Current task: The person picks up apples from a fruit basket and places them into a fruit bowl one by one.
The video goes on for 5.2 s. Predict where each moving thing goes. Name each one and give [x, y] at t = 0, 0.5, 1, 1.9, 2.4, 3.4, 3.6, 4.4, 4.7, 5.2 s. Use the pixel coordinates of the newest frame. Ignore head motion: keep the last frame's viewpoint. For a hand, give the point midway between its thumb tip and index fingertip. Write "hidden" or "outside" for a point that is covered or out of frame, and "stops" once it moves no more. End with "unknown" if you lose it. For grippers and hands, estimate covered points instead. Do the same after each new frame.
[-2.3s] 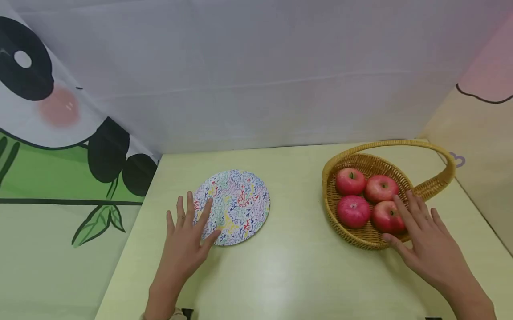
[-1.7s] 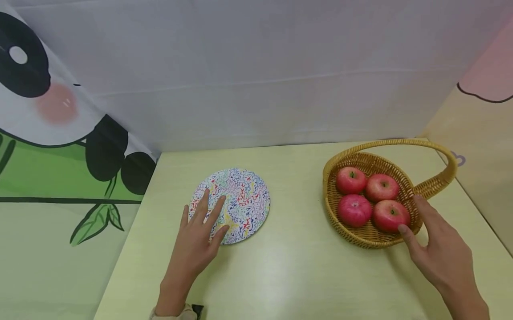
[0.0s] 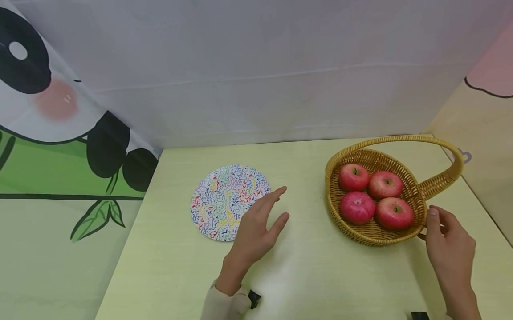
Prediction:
left hand: [279, 202] [299, 199] [315, 202] [342, 197] [349, 194] [350, 210] [351, 210] [356, 202] [357, 199] [351, 201]
right hand: [422, 207] [416, 210] [409, 212] stops

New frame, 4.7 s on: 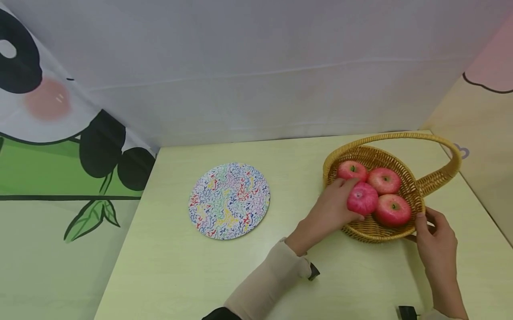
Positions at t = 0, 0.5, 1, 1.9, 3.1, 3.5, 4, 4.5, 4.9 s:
deep pink-red apple: [362, 199] [355, 199] [339, 200] [301, 191] [242, 175] [227, 175] [212, 180] stops
left hand: [355, 197] [349, 199] [335, 199] [296, 190] [238, 174] [221, 173] [206, 178] [205, 181] unknown

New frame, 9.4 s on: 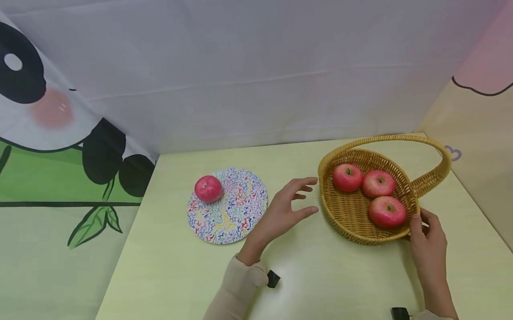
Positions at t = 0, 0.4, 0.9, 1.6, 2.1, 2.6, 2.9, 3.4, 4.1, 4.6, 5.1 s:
left hand: [310, 194] [332, 199] [356, 207] [371, 207] [374, 210] [378, 209] [381, 209] [385, 211] [386, 213] [382, 212] [381, 207]

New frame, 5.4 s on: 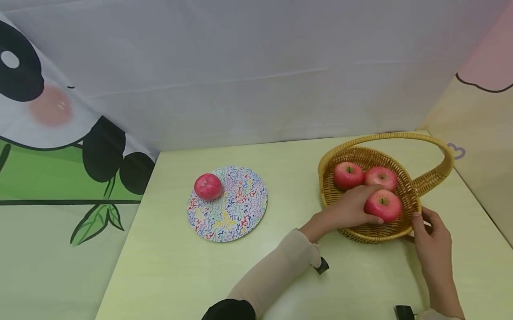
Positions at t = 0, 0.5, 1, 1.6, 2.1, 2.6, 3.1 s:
red apple with stem: [383, 206] [363, 200] [352, 200] [329, 199] [301, 193] [273, 186] [256, 180]
left hand: [377, 204] [357, 197] [346, 197] [322, 199] [294, 193] [267, 186] [249, 180]

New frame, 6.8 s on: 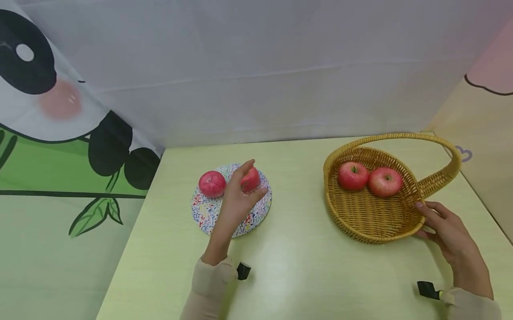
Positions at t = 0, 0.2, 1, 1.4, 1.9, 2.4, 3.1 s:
left hand: [254, 175] [263, 179] [308, 204] [328, 207] [344, 198] [350, 185] [351, 177]

